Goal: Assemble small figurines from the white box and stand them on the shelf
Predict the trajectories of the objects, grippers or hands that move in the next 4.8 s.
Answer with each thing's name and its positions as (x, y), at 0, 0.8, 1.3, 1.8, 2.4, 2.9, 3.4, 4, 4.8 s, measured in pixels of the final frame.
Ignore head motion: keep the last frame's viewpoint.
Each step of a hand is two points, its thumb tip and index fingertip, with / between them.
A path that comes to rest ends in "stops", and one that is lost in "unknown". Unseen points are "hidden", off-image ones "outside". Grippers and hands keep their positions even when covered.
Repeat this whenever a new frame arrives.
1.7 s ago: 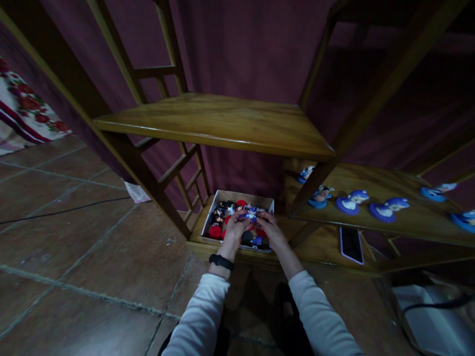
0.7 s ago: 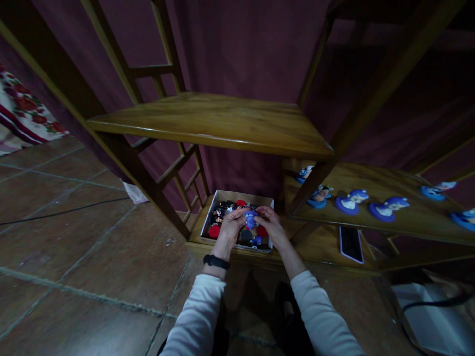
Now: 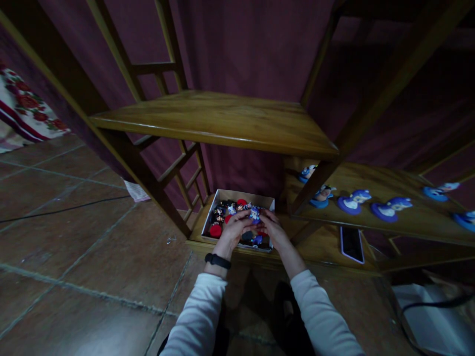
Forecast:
purple and white figurine: (255, 214) (251, 213) (252, 211) (252, 212) (249, 212) (259, 248) (268, 281) (268, 287) (269, 289)
left hand: (255, 220)/(253, 213) (254, 216)/(250, 215) (256, 219)/(250, 211) (255, 219)/(249, 214) (246, 216)/(245, 213) (252, 254)/(252, 250) (262, 291)/(261, 284) (265, 298)/(261, 287) (275, 312)/(264, 294)
right hand: (258, 214)/(257, 212) (255, 218)/(256, 216) (256, 218)/(257, 212) (255, 218)/(255, 213) (254, 217)/(255, 213) (265, 262)/(263, 251) (279, 301)/(275, 283) (279, 301)/(276, 286) (280, 305)/(275, 287)

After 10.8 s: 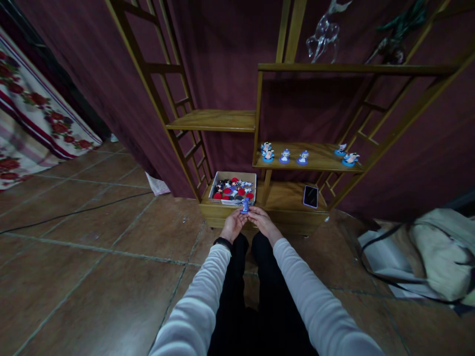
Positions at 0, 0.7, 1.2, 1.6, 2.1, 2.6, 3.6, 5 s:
left hand: (241, 211)/(243, 208) (238, 212)/(241, 207) (240, 211)/(242, 207) (240, 210)/(243, 210) (242, 212)/(242, 208) (247, 215)/(243, 207) (247, 214)/(243, 207) (229, 210)/(239, 204)

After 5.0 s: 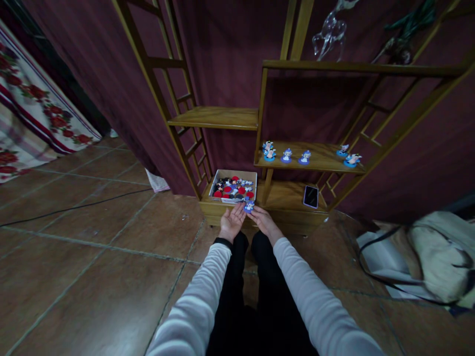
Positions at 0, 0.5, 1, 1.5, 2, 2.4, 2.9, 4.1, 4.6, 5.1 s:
left hand: (230, 208)/(240, 203) (248, 214)/(246, 204) (249, 214)/(246, 205) (250, 215)/(247, 204) (249, 213)/(248, 206) (250, 213)/(249, 207) (252, 214)/(251, 207) (250, 217)/(253, 205) stops

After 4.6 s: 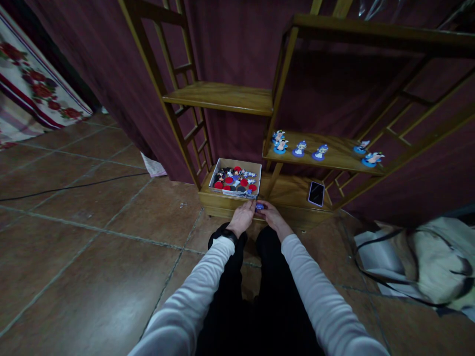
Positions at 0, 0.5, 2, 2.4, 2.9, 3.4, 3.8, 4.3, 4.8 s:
right hand: (258, 211)/(258, 202) (258, 209)/(259, 203) (259, 206)/(259, 205) stops

